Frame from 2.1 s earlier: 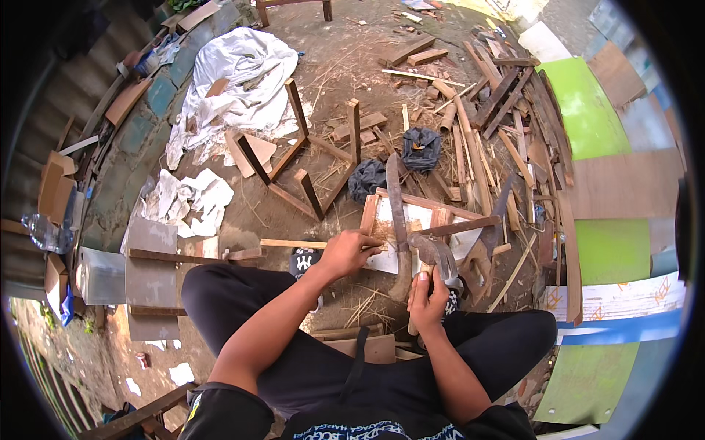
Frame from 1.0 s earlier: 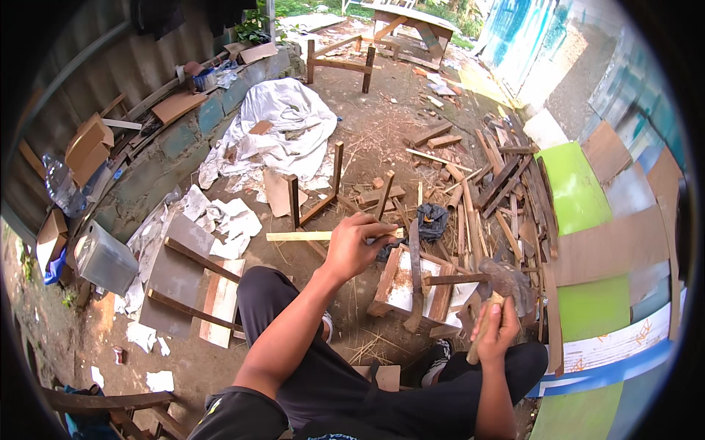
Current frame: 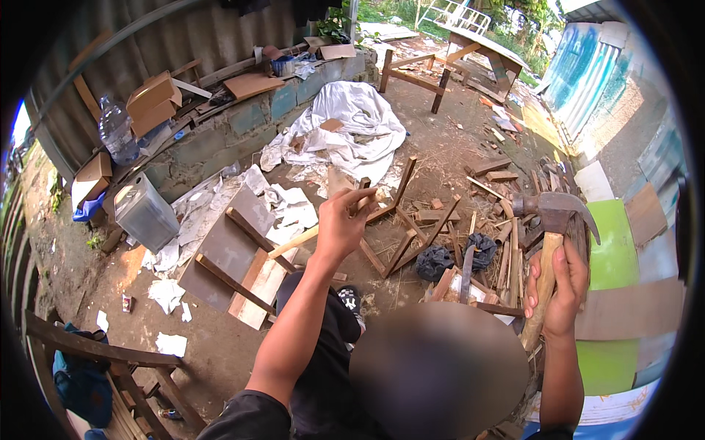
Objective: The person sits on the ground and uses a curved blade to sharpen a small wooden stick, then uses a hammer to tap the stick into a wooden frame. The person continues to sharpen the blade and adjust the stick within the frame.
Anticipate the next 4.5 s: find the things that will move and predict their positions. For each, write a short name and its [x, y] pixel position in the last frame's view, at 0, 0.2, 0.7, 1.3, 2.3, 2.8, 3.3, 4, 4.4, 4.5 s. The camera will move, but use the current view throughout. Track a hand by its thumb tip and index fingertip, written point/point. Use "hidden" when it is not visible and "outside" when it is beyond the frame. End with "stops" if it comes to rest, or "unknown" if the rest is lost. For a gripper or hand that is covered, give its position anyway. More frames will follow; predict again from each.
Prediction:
thin pale wooden stick: [316, 230] [359, 153] [394, 206] [382, 230] [380, 223] stops
claw hammer with wooden handle: [549, 258] [531, 246] [448, 204] [420, 220] [408, 229] [397, 238] [382, 242] stops
left hand: [373, 206]/[373, 190] [365, 158]/[355, 145] [362, 194]/[355, 195] [364, 246]/[360, 248] [361, 238]/[355, 241] [359, 239]/[354, 242] stops
right hand: [563, 246]/[543, 240] [541, 236]/[523, 234] [443, 195]/[443, 203] [417, 212]/[416, 220] [403, 225]/[403, 231] [390, 235]/[392, 241] [378, 243]/[378, 245] stops

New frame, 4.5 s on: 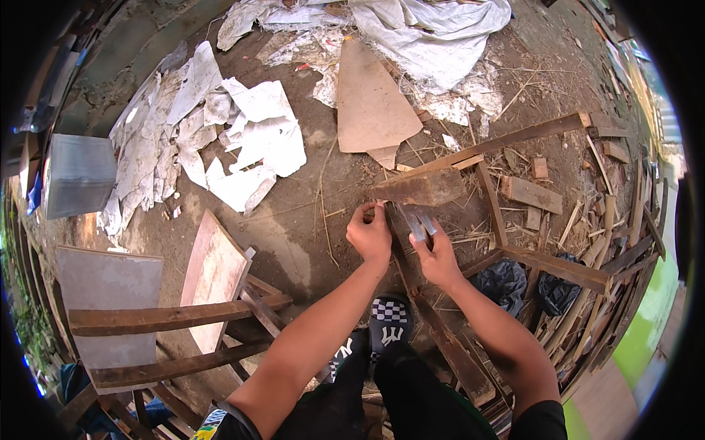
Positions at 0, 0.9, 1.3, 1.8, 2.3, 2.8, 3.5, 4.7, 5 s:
right hand: [414, 232]/[416, 224] [415, 231]/[409, 231] [411, 230]/[406, 231] [412, 229]/[408, 234] [409, 232]/[406, 233] [409, 234]/[404, 233] [412, 232]/[407, 230] [414, 228]/[411, 232] [425, 227]/[414, 238]

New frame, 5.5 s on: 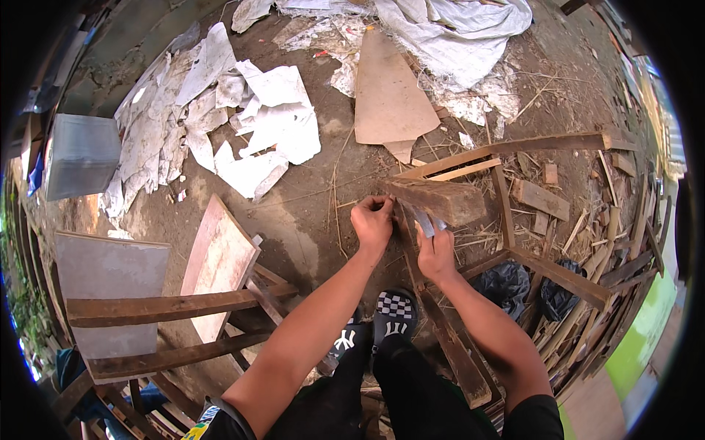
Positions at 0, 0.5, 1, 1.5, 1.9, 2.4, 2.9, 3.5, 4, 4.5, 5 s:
left hand: [391, 195]/[390, 199] [390, 198]/[392, 200] [390, 197]/[391, 200] [390, 197]/[392, 201] [390, 196]/[391, 199] [390, 197]/[390, 198] [383, 201]/[375, 179] [392, 197]/[393, 172] stops

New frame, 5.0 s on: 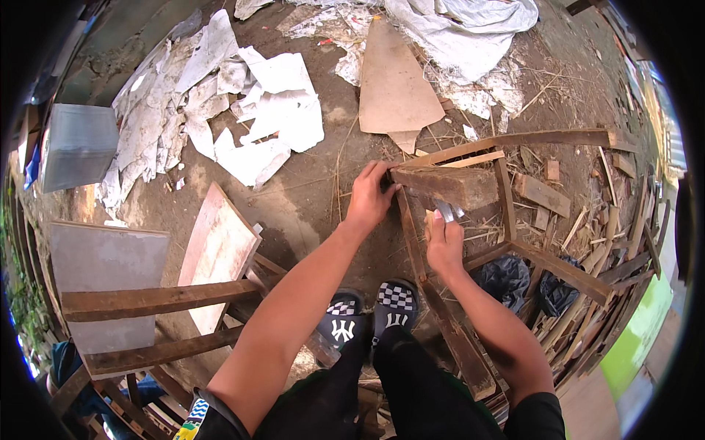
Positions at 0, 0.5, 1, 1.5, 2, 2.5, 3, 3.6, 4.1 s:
right hand: [433, 215]/[425, 220] [426, 217]/[421, 217] [426, 210]/[423, 210] [425, 215]/[420, 211] [428, 216]/[424, 211] [422, 214]/[418, 206] [425, 223]/[421, 210] [427, 216]/[425, 216] [424, 217]/[420, 208]

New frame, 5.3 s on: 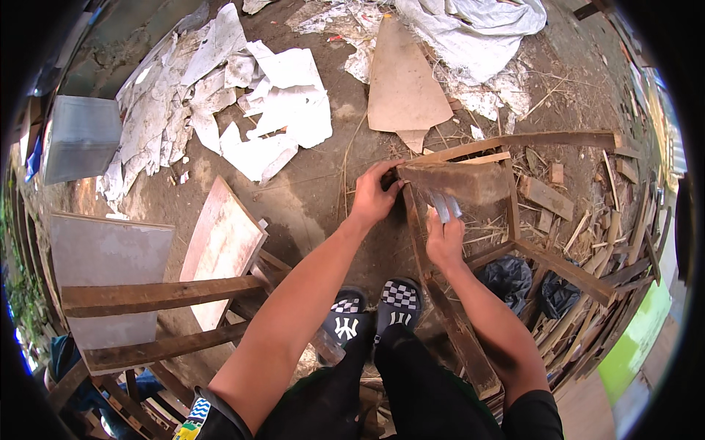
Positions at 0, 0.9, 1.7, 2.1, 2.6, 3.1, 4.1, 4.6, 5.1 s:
left hand: [402, 184]/[404, 159] [401, 186]/[402, 162] [403, 182]/[401, 158] [403, 183]/[403, 158] [400, 181]/[402, 158] [387, 185]/[403, 157] stops

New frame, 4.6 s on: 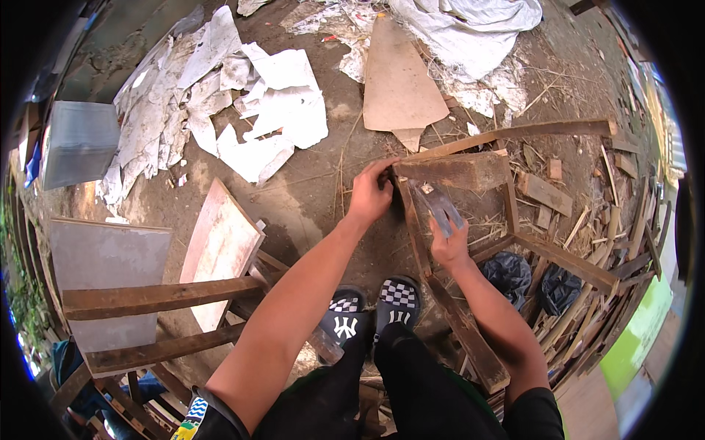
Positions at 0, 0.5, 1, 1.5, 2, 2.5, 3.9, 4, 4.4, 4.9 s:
claw hammer with wooden handle: [438, 211] [440, 214] [430, 209] [442, 214] [430, 205] [460, 210] [454, 219] stops
left hand: [386, 183]/[397, 158] [385, 184]/[397, 159] [384, 185]/[397, 159] [387, 185]/[401, 159] [384, 187]/[396, 159] [396, 185]/[393, 154] [402, 192]/[383, 164] [402, 191]/[385, 164] [401, 191]/[385, 164] [394, 184]/[381, 162]
right hand: [436, 216]/[431, 207] [437, 217]/[432, 207] [431, 209]/[427, 201] [436, 216]/[433, 204] [426, 208]/[425, 200] [455, 208]/[453, 216] [465, 166]/[475, 157] [468, 166]/[481, 155] [458, 164]/[477, 151] [465, 174]/[476, 161]

